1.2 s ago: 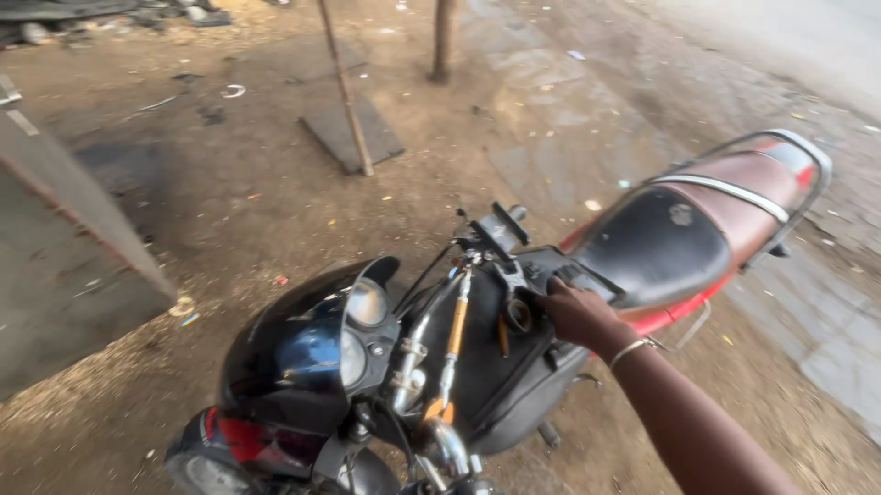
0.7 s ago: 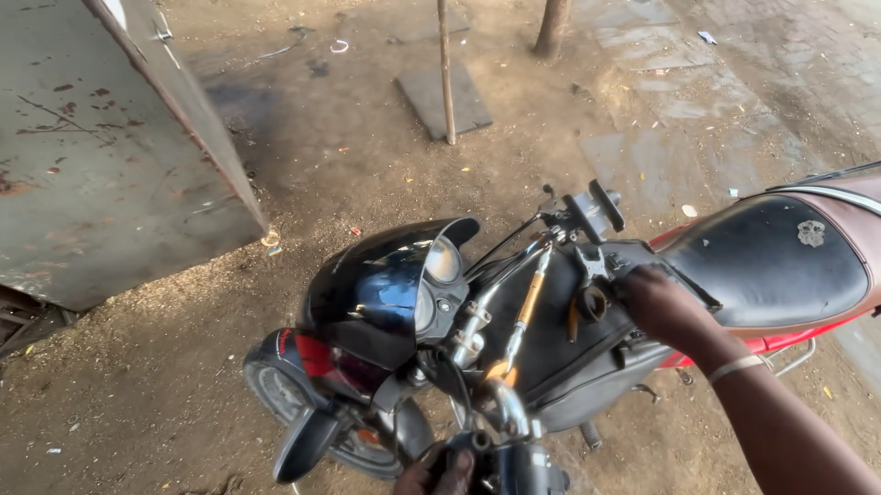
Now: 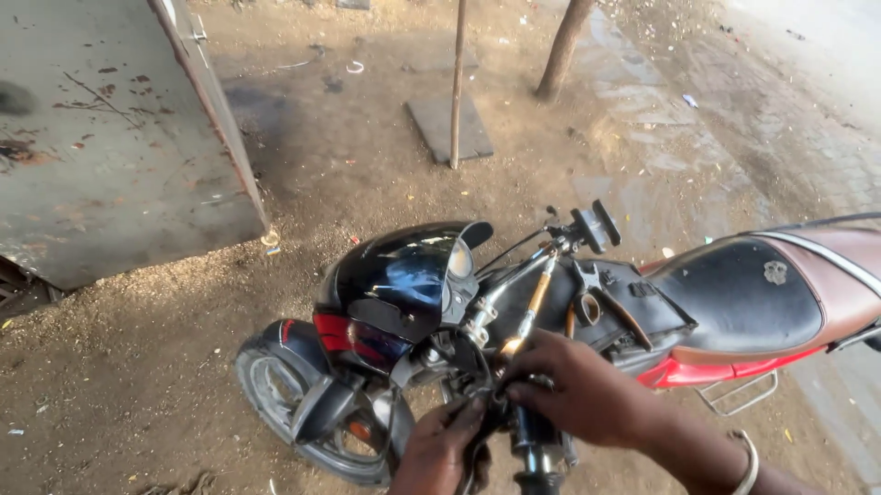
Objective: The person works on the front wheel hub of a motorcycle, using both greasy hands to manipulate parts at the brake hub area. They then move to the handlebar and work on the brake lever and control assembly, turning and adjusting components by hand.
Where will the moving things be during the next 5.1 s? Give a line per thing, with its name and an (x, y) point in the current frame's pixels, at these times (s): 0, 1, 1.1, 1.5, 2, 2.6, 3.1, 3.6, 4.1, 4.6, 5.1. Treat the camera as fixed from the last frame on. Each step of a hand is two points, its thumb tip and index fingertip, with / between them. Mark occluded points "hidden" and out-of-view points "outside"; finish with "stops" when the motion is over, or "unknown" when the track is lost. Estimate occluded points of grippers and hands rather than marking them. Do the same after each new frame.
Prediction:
black lever and control assembly: (485, 408) (473, 402) (466, 409) (466, 403) (483, 391) (480, 400) (480, 403) (481, 405) (473, 407) (477, 407) (477, 401)
left hand: (474, 402)/(487, 408) (480, 407)/(492, 403) (482, 410)/(491, 405) (486, 420)/(489, 411) (487, 402)/(493, 410) (471, 406)/(479, 411) (464, 410)/(478, 409) (450, 398)/(477, 406) (455, 388)/(464, 392) (461, 402)/(467, 391) (453, 385)/(470, 385)
right hand: (514, 396)/(502, 385) (501, 402)/(504, 393) (512, 396)/(515, 396) (496, 405)/(486, 396) (511, 395)/(510, 395) (489, 403)/(507, 394) (489, 419)/(507, 405) (499, 422)/(505, 385) (488, 404)/(505, 396) (513, 395)/(513, 396) (499, 405)/(503, 399)

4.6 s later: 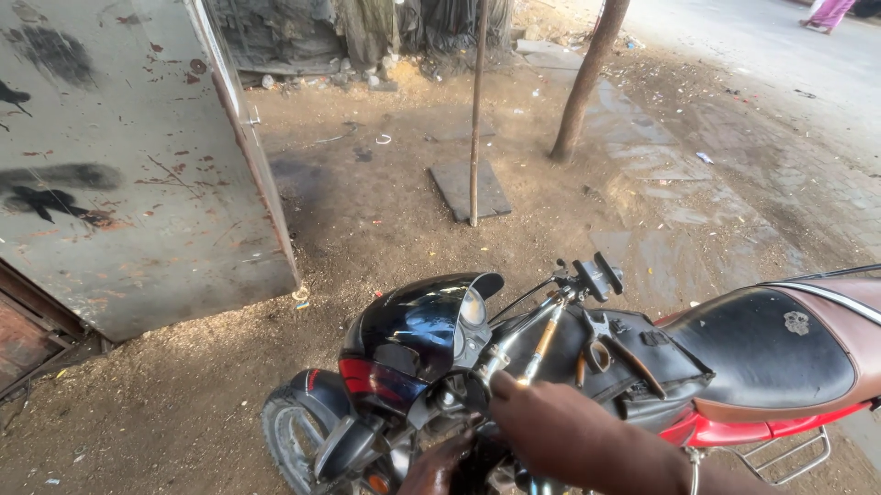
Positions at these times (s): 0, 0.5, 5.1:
left hand: (470, 446)/(477, 435) (460, 427)/(479, 427) unknown
right hand: (512, 429)/(513, 431) (497, 438)/(501, 432) (526, 435)/(511, 421)

